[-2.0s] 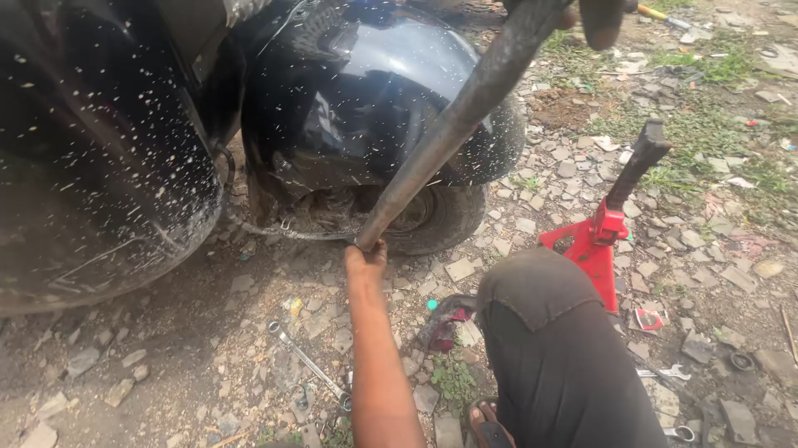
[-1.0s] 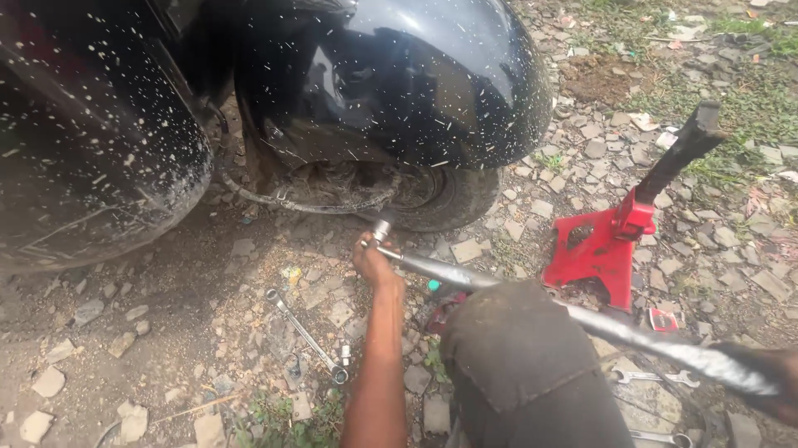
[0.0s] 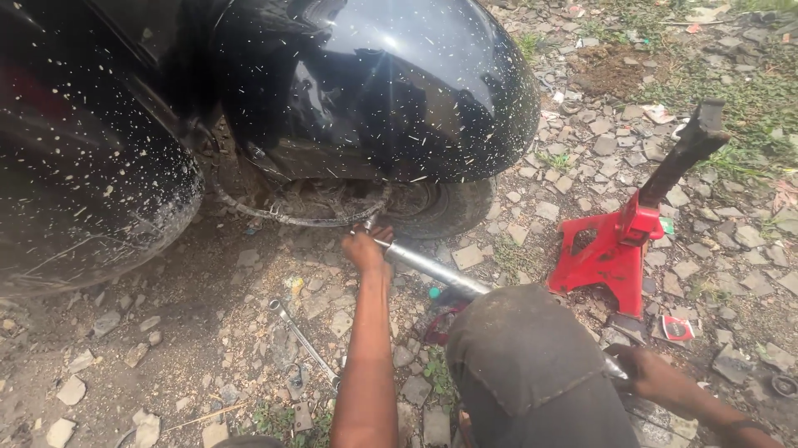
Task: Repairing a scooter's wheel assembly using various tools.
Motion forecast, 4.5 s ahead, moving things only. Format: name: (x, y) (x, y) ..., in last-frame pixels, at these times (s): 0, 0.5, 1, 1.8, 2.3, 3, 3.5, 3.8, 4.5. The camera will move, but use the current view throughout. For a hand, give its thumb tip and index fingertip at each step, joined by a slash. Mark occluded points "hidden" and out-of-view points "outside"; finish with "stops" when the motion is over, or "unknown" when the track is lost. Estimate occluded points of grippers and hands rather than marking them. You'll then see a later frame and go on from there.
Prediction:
long metal pipe: (480, 291) (503, 282) (492, 279) (501, 241) (485, 230) (484, 237) (517, 239) (559, 243) (521, 220)
left hand: (363, 226)/(369, 223) (363, 225)/(369, 217) (358, 211)/(372, 213) (422, 206)/(432, 217) (573, 290)/(589, 309) (608, 288)/(628, 286) (616, 285)/(627, 274) (641, 276)/(635, 278) (664, 264)/(676, 278)
right hand: (605, 383)/(608, 354) (629, 343)/(619, 329) (605, 326)/(602, 311) (576, 277)/(607, 300) (581, 255)/(601, 278) (624, 249)/(617, 267) (644, 237)/(647, 272) (668, 236)/(645, 268) (676, 223)/(658, 258)

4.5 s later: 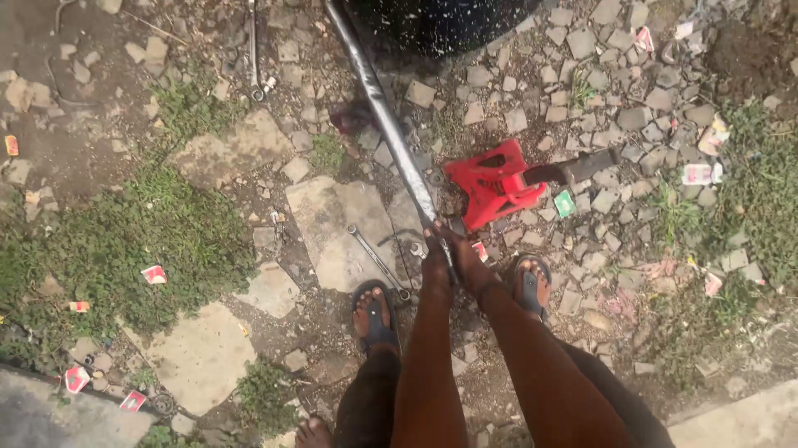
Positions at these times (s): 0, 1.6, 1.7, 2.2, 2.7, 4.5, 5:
long metal pipe: (393, 137) outside (14, 79) outside (151, 9) (193, 218) (235, 212)
left hand: (423, 237)/(443, 250) (76, 124)/(95, 167) (79, 87)/(100, 105) outside outside (167, 154)/(157, 152) (221, 165)/(201, 155)
right hand: (439, 228)/(428, 233) outside/(124, 169) outside/(98, 33) outside outside unknown

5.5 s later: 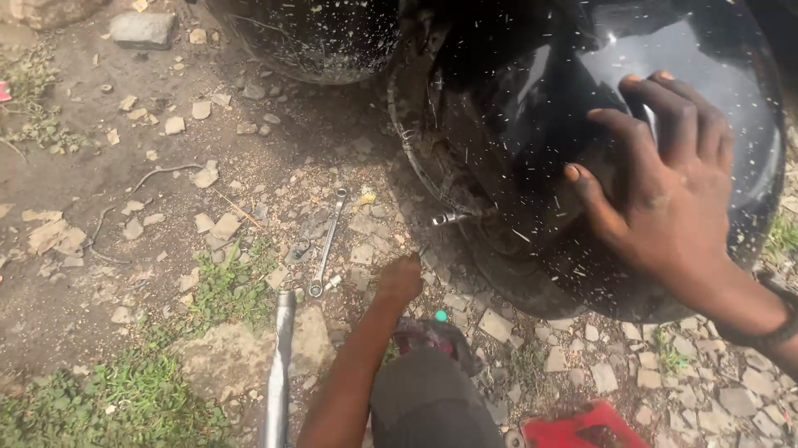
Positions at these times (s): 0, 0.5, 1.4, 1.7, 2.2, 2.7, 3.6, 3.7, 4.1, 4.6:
chrome socket with drive head: (448, 219) (448, 219) (451, 204) (446, 204) (463, 202) (467, 204) (458, 198) (456, 180) (470, 194) (460, 204)
thin steel handle bar: (421, 250) (414, 245) (462, 263) hidden hidden hidden (451, 223) (449, 210) (455, 201) (456, 210)
left hand: (410, 280)/(407, 269) (401, 261)/(397, 257) (432, 215)/(436, 200) (430, 214)/(433, 202) (459, 214)/(456, 188) (453, 207)/(453, 205) (449, 181)/(450, 195) (446, 178)/(448, 194) (456, 189)/(451, 182) (447, 185)/(449, 197)
right hand: (574, 176)/(603, 131) (583, 150)/(602, 113) (451, 270)/(461, 259) (430, 255)/(442, 244) (445, 213)/(435, 212) (438, 207)/(437, 208) (457, 236)/(446, 245) (453, 239)/(444, 252) (456, 221)/(449, 230) (458, 214)/(444, 228)

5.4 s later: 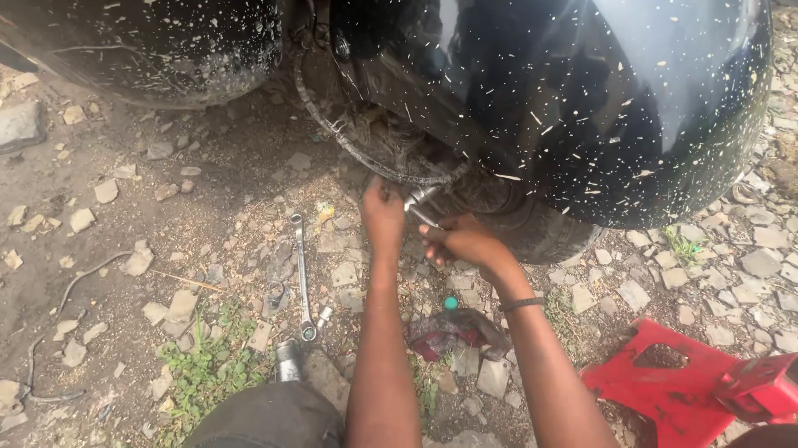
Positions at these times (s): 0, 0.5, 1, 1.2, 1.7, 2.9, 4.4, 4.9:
chrome socket with drive head: (420, 195) (422, 210) (413, 213) (396, 220) (422, 222) (434, 206) (461, 207) (460, 199)
left hand: (393, 195)/(386, 182) (394, 221)/(395, 198) (391, 211)/(395, 204) (394, 230)/(397, 223) (442, 246)/(435, 240) (431, 221)/(431, 217) (450, 245)/(443, 213) (453, 209)/(443, 219)
right hand: (421, 230)/(427, 237) (411, 214)/(406, 232) (414, 224)/(416, 224) (411, 227)/(410, 219) (438, 213)/(428, 215) (444, 213)/(421, 212) (476, 249)/(471, 239) (463, 219)/(464, 208)

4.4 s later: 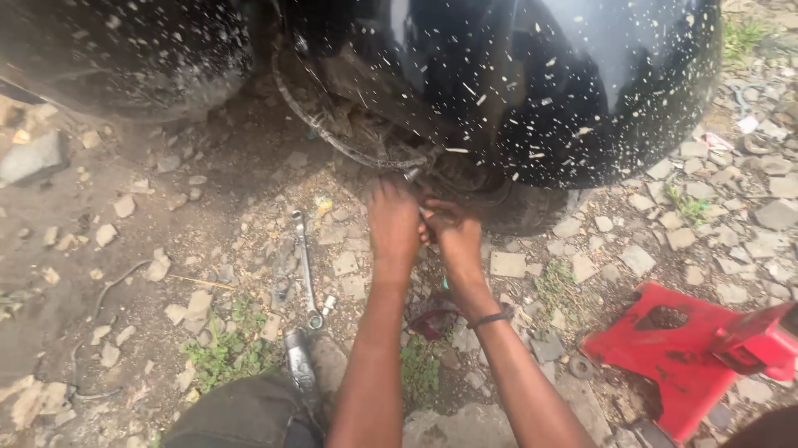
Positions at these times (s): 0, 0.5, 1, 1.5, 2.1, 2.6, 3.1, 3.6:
chrome socket with drive head: (413, 174) (409, 166) (404, 158) (394, 165) (382, 173) (404, 168) (405, 169) (406, 176)
left hand: (410, 214)/(397, 183) (410, 177)/(403, 189) (395, 182)/(392, 170) (386, 171)/(390, 175) (372, 166)/(349, 159) (370, 184)/(355, 147) (366, 179)/(356, 157) (390, 194)/(390, 193)
right hand: (429, 214)/(427, 205) (404, 184)/(404, 173) (400, 167)/(395, 153) (370, 142)/(376, 154) (382, 184)/(388, 179) (386, 181)/(379, 185) (379, 174)/(392, 193) (386, 189)/(399, 200)

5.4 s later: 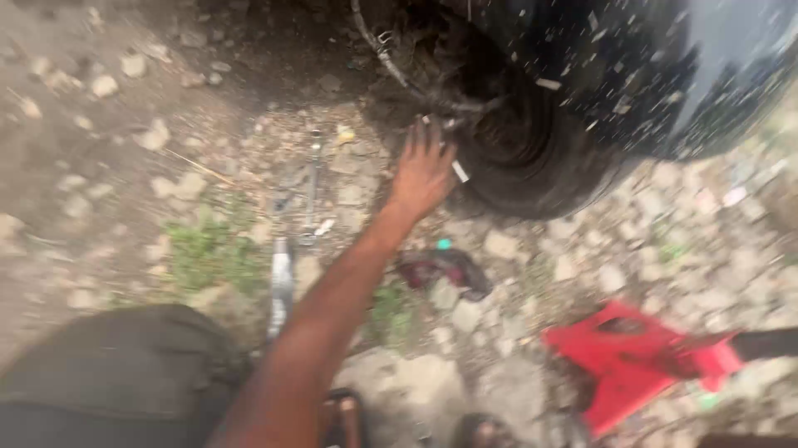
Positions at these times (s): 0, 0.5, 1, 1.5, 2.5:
chrome socket with drive head: (449, 124) (445, 104) (451, 100) (444, 111) (471, 94)
thin steel handle bar: (458, 168) (444, 149) (451, 155) (442, 164) (447, 81)
left hand: (421, 160)/(419, 128) (434, 162)/(428, 124) (464, 160)/(435, 106) (446, 163)/(431, 118) (467, 90)/(434, 96)

